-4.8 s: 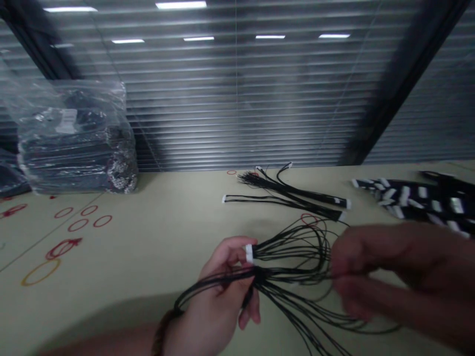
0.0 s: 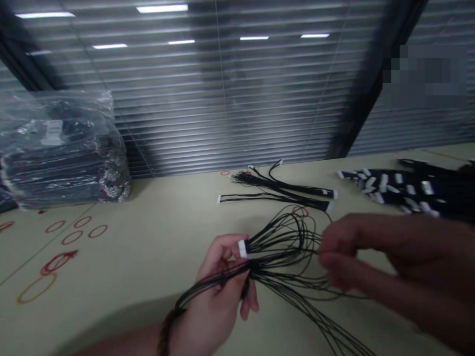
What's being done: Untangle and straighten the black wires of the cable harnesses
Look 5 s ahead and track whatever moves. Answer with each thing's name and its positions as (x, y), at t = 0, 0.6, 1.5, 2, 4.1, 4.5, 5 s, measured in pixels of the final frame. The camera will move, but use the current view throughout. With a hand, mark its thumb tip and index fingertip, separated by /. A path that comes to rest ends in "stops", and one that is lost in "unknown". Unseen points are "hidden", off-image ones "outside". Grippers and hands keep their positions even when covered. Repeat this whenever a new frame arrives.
black wire harness with white connector: (269, 257) (273, 270) (273, 276) (261, 252) (267, 258) (269, 267) (271, 272)
left hand: (250, 255)/(249, 248) (248, 271)/(254, 255) (257, 273)/(261, 262) (243, 250)/(242, 242) (248, 254)/(247, 248) (253, 269)/(253, 253) (253, 273)/(255, 257)
right hand: (319, 259)/(320, 268) (303, 275)/(295, 286) (290, 272)/(288, 287) unknown

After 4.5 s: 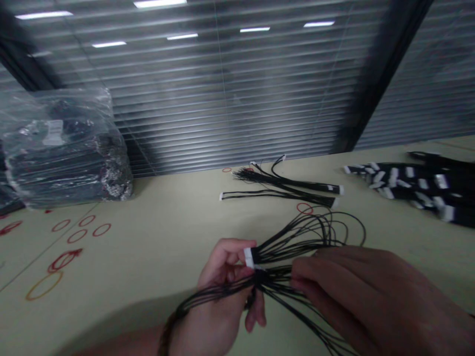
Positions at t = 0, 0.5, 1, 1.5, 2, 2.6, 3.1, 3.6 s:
black wire harness with white connector: (272, 267) (275, 272) (274, 275) (274, 265) (279, 261) (274, 267) (278, 276) (277, 276)
left hand: (255, 269)/(255, 252) (255, 272)/(258, 256) (264, 274)/(265, 262) (262, 264)/(260, 257) (257, 259)/(256, 252) (255, 266)/(256, 254) (258, 280)/(263, 265) (259, 277)/(266, 262)
right hand: (319, 281)/(297, 281) (317, 280)/(299, 285) (300, 296)/(285, 291) (293, 292)/(286, 310) (361, 195)/(363, 243) (326, 282)/(323, 297) (302, 283)/(291, 297) (299, 283)/(285, 298)

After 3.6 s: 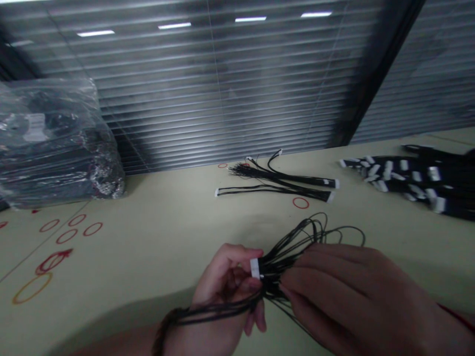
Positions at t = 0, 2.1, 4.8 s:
black wire harness with white connector: (273, 273) (267, 256) (277, 285)
left hand: (255, 274)/(262, 259) (249, 256)/(248, 243) (260, 295)/(264, 269)
right hand: (296, 281)/(282, 295) (287, 289)/(279, 305) (308, 306)/(288, 305)

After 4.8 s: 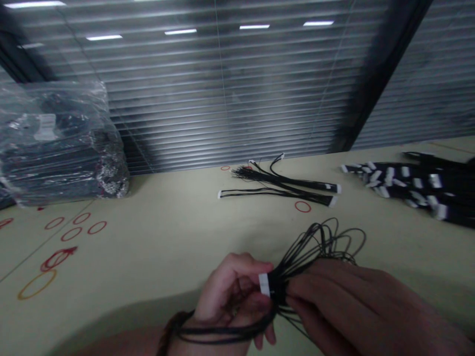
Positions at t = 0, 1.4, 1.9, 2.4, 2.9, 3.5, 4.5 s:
left hand: (263, 294)/(267, 269) (262, 293)/(268, 272) (258, 279)/(262, 263) (260, 291)/(265, 269) (260, 292)/(267, 270) (261, 295)/(268, 273) (258, 283)/(259, 266)
right hand: (311, 304)/(291, 305) (317, 312)/(292, 309) (315, 293)/(298, 302) (324, 304)/(304, 314) (318, 301)/(297, 306) (317, 300)/(295, 312) (316, 308)/(293, 304)

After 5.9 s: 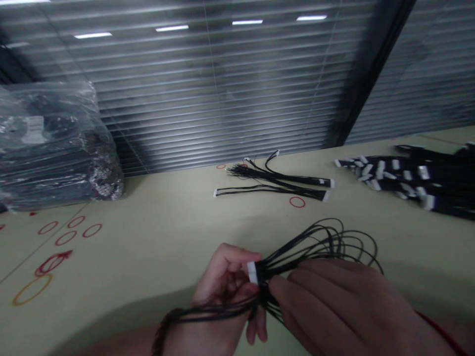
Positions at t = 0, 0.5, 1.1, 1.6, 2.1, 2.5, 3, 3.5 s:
black wire harness with white connector: (266, 275) (268, 271) (270, 276) (273, 286) (263, 249) (262, 250) (266, 252) (266, 261)
left hand: (253, 280)/(256, 265) (255, 275)/(255, 258) (254, 281)/(255, 265) (259, 290)/(263, 277) (243, 242)/(238, 241) (247, 246)/(240, 243) (246, 249)/(239, 245) (244, 262)/(242, 253)
right hand: (294, 301)/(278, 305) (287, 291)/(280, 289) (280, 300)/(276, 289) (318, 322)/(290, 320) (347, 279)/(346, 305) (280, 277)/(273, 291) (381, 149)/(341, 186) unknown

